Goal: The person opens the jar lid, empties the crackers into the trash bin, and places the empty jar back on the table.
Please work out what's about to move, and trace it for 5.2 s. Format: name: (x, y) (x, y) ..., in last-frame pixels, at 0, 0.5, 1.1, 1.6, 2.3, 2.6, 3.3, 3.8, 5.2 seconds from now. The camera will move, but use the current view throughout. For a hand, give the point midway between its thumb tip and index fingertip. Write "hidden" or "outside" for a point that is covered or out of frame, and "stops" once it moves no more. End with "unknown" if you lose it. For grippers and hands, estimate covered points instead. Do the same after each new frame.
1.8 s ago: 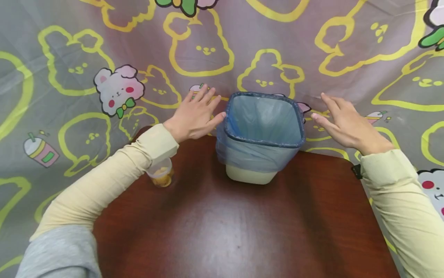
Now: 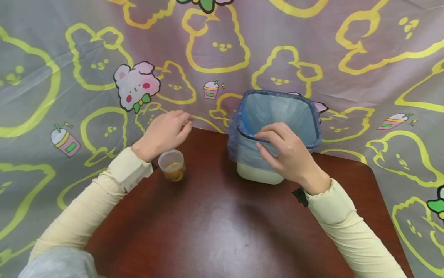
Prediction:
clear plastic jar of crackers: (173, 168) (173, 168) (173, 168) (173, 168) (173, 168) (173, 168) (173, 169) (174, 169) (188, 175)
clear round jar lid: (171, 161) (171, 161) (171, 161) (171, 161) (171, 161) (171, 161) (171, 161) (173, 161) (188, 167)
left hand: (191, 122) (181, 133) (177, 139) (171, 145) (173, 150) (174, 151) (178, 152) (179, 153) (186, 161)
right hand: (257, 141) (229, 162) (215, 159) (204, 156) (195, 160) (189, 163) (180, 165) (181, 166) (195, 166)

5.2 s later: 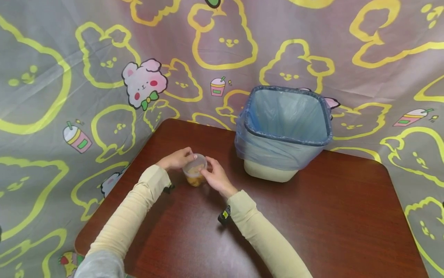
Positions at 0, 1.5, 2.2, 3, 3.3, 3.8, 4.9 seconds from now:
clear plastic jar of crackers: (195, 172) (199, 174) (205, 177) (208, 178) (209, 179) (213, 180) (222, 186)
clear round jar lid: (195, 164) (198, 166) (205, 169) (208, 171) (210, 171) (213, 173) (223, 178)
left hand: (193, 158) (199, 159) (203, 164) (206, 164) (208, 165) (211, 166) (220, 172)
right hand: (202, 163) (205, 162) (210, 165) (214, 166) (216, 166) (219, 168) (228, 171)

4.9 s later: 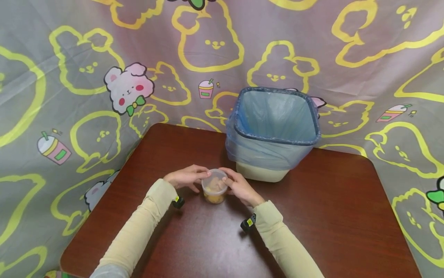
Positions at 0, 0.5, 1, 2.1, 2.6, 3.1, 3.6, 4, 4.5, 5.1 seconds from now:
clear plastic jar of crackers: (214, 189) (219, 191) (223, 192) (231, 196) (235, 197) (240, 199) (243, 200) (246, 201) (251, 202) (255, 204)
clear round jar lid: (214, 181) (219, 183) (223, 185) (232, 188) (236, 190) (241, 192) (244, 193) (247, 194) (251, 195) (257, 198)
left hand: (211, 176) (217, 179) (220, 180) (229, 184) (234, 185) (238, 187) (242, 188) (244, 189) (249, 191) (254, 193)
right hand: (219, 174) (224, 176) (227, 177) (237, 180) (241, 182) (246, 183) (249, 185) (252, 186) (257, 187) (263, 189)

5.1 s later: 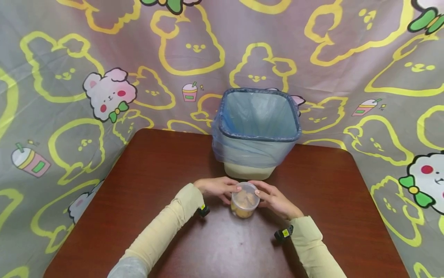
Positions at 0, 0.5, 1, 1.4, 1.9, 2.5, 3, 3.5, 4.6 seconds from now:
right hand: (251, 188) (252, 188) (252, 188) (253, 189) (257, 188) (253, 200) (249, 201) stops

